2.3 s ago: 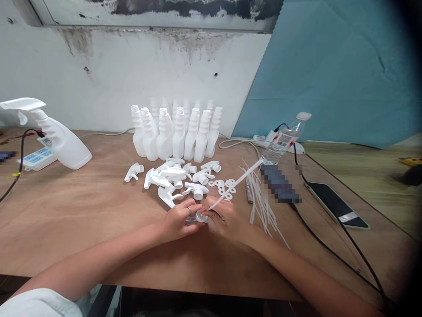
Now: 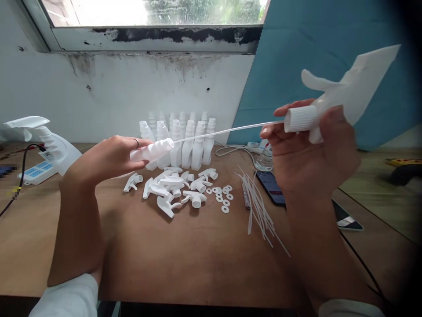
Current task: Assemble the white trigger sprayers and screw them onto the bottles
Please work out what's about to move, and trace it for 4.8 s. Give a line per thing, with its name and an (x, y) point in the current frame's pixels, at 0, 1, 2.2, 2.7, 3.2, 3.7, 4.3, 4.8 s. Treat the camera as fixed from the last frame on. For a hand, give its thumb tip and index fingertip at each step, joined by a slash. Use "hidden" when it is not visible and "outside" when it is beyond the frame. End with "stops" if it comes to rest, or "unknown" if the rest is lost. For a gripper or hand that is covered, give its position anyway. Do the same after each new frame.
white trigger sprayer head: (346, 92) (222, 170) (204, 160) (208, 171) (204, 176) (206, 179) (204, 179) (209, 180)
white plastic bottle: hidden (196, 213) (193, 209) (193, 215) (193, 219) (193, 222) (193, 220) (202, 222)
right hand: (333, 106)/(300, 111) (220, 188)/(220, 182) (203, 183)/(189, 182) (195, 191)/(190, 178) (186, 193)/(185, 176) (184, 196)/(184, 194) (189, 198)/(193, 188) (191, 210)/(187, 199)

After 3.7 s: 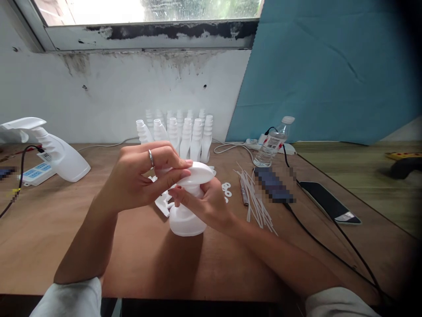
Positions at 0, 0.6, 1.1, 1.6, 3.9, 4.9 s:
white trigger sprayer head: (194, 174) (191, 175) (197, 175) (212, 165) (44, 126) (47, 126)
white plastic bottle: (187, 218) (186, 216) (196, 218) (199, 213) (82, 163) (81, 162)
left hand: (187, 174)/(177, 178) (188, 174)/(176, 178) (156, 143)/(158, 127) (169, 158)/(173, 139) (89, 154)/(63, 154) (138, 182)/(137, 180)
right hand: (178, 193)/(178, 191) (182, 194)/(187, 185) (184, 206)/(182, 196) (187, 188)/(189, 187) unknown

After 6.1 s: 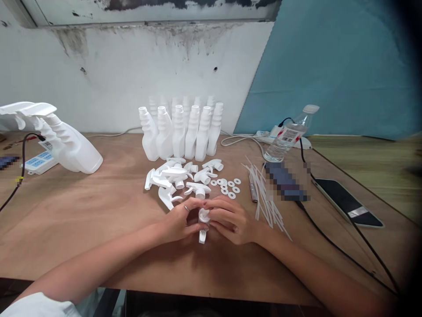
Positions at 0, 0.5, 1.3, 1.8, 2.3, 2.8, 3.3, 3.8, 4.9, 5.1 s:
white trigger sprayer head: (203, 224) (203, 229) (204, 224) (205, 225) (206, 225) (205, 226) (206, 226) (205, 227) (217, 214) (242, 214)
thin plastic dip tube: hidden hidden hidden hidden (278, 151) (255, 176) (255, 192) (250, 190) (147, 159) (191, 153)
left hand: (206, 228)/(206, 206) (207, 226)/(209, 221) (207, 225)/(209, 215) (207, 225)/(210, 210) (209, 227)/(211, 213) (208, 228)/(211, 213) (208, 228)/(213, 211) (208, 227)/(214, 210) (217, 205)/(211, 204) (230, 193)/(230, 205)
right hand: (214, 222)/(206, 218) (211, 221)/(205, 220) (269, 171)/(266, 170) (267, 191)/(280, 201) (260, 169)/(264, 174) (223, 200)/(221, 199) (218, 209)/(214, 210) (213, 212)/(207, 214) (215, 213)/(224, 190) (235, 207)/(240, 192)

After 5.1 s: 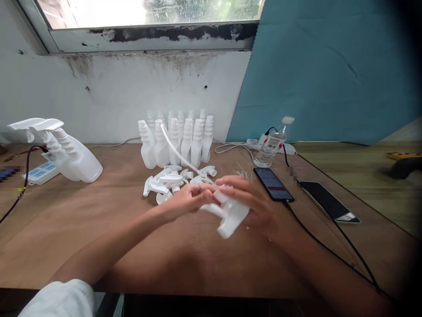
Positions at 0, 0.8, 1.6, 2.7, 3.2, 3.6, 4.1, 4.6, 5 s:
white trigger sprayer head: (229, 212) (378, 88) (269, 122) (206, 156) (206, 162) (200, 162) stops
thin plastic dip tube: (183, 160) (243, 107) (223, 155) hidden hidden hidden hidden hidden hidden
white plastic bottle: (148, 147) (136, 135) (178, 183) (197, 198) (195, 204) (194, 203) (193, 204) (194, 204) (198, 204)
left hand: (215, 192)/(219, 204) (143, 131)/(140, 119) (188, 182)/(194, 168) (198, 150)/(199, 145) (199, 157)/(197, 156) (194, 158)/(189, 158) (194, 160)/(189, 159) (192, 159)/(187, 157) (187, 203)/(187, 171)
right hand: (221, 204)/(222, 189) (353, 93)/(333, 90) (248, 144)/(245, 137) (205, 167)/(192, 168) (193, 178)/(191, 182) (195, 177)/(190, 178) (200, 175)/(189, 176) (201, 175)/(189, 176) (193, 185)/(181, 169)

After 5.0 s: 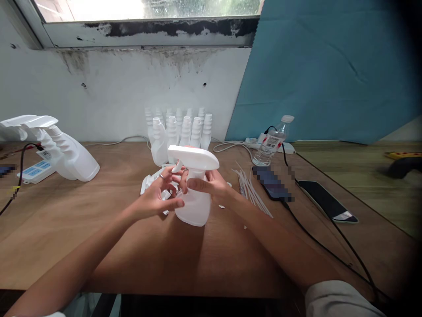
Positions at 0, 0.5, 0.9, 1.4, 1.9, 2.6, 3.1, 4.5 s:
white trigger sprayer head: (194, 159) (196, 166) (159, 126) (75, 124) (47, 125) (51, 125) stops
white plastic bottle: (194, 204) (192, 210) (163, 172) (92, 162) (83, 161) stops
white trigger sprayer head: (191, 194) (191, 194) (191, 194) (191, 194) (191, 194) (191, 194) (195, 194) (196, 210)
small white ring gasket: hidden hidden hidden hidden hidden hidden (222, 188) (197, 206)
left hand: (184, 203)/(184, 170) (187, 220)/(188, 194) (158, 194)/(150, 171) (105, 173)/(88, 160) (97, 172)/(72, 162) (173, 203)/(176, 200) (190, 203)/(199, 193) (194, 219)/(201, 210)
right hand: (188, 185)/(177, 168) (182, 191)/(181, 186) (207, 177)/(200, 141) (232, 177)/(226, 176) (237, 178)/(230, 176) (229, 186)/(223, 188) (224, 188)/(218, 186) (203, 215)/(197, 212)

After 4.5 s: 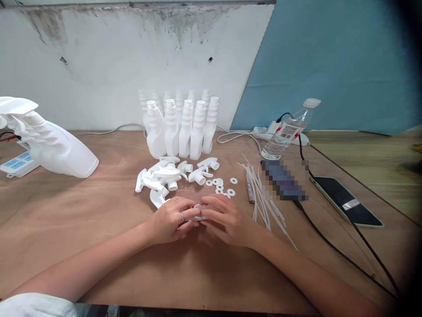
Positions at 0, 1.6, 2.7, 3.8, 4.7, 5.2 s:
white trigger sprayer head: (198, 212) (198, 213) (198, 214) (198, 215) (195, 212) (206, 216)
thin plastic dip tube: hidden hidden (246, 189) (209, 172) (175, 163) (277, 164)
left hand: (196, 222)/(203, 213) (195, 220)/(200, 208) (198, 220)/(202, 206) (197, 222)/(201, 205) (196, 220)/(195, 193) (204, 218)/(201, 192)

